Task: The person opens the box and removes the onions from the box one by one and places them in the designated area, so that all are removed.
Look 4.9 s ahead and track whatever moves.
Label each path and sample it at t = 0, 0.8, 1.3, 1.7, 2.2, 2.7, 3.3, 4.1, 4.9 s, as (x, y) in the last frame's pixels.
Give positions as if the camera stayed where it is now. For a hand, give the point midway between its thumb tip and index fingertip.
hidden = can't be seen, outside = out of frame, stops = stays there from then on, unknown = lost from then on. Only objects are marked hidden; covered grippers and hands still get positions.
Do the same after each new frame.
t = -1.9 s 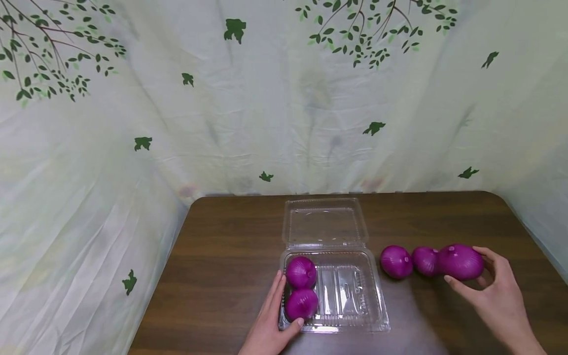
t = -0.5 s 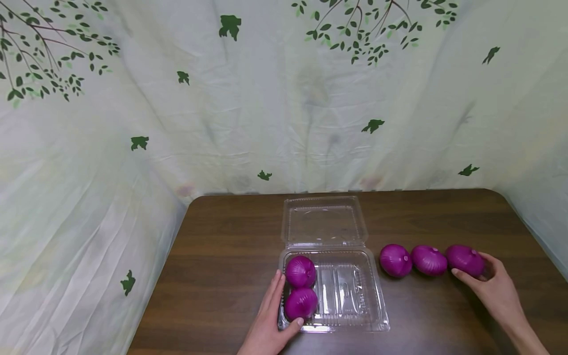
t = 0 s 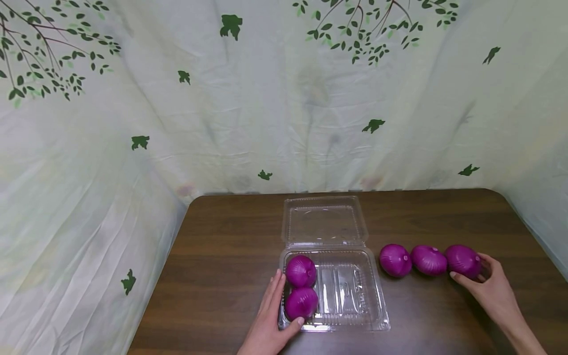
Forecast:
purple onion: (302, 303) (302, 303) (302, 303) (302, 303) (302, 303) (302, 303) (301, 303) (303, 304) (314, 295)
right hand: (458, 261) (447, 265) (398, 268) (366, 277) (326, 295) (299, 300) (291, 295) (290, 299) (303, 294)

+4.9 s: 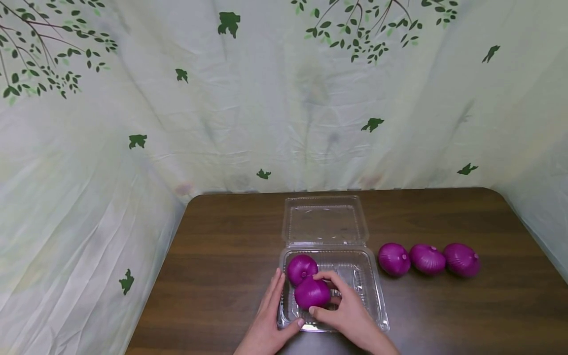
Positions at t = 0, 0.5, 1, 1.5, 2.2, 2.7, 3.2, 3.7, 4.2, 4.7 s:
purple onion: (312, 294) (326, 290) (346, 286) (375, 283) (403, 293) (407, 293) (409, 294) (401, 294) (407, 296) (407, 296)
right hand: (302, 294) (313, 289) (335, 289) (366, 284) (392, 290) (396, 293) (396, 291) (380, 286) (351, 282) (318, 280)

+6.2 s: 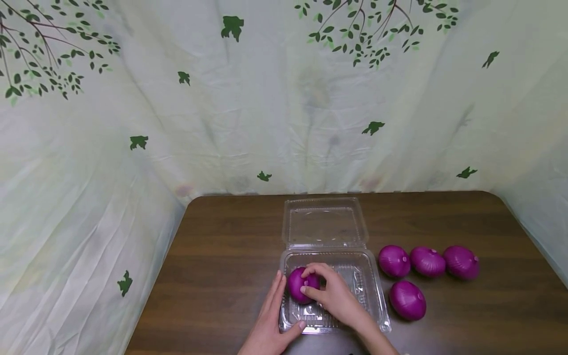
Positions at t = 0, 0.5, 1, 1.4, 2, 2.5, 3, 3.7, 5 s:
purple onion: (304, 285) (308, 286) (321, 284) (338, 279) (371, 274) (405, 276) (435, 284) (444, 299) (438, 295)
right hand: (293, 283) (298, 286) (311, 286) (330, 280) (368, 275) (404, 274) (436, 277) (441, 287) (439, 284)

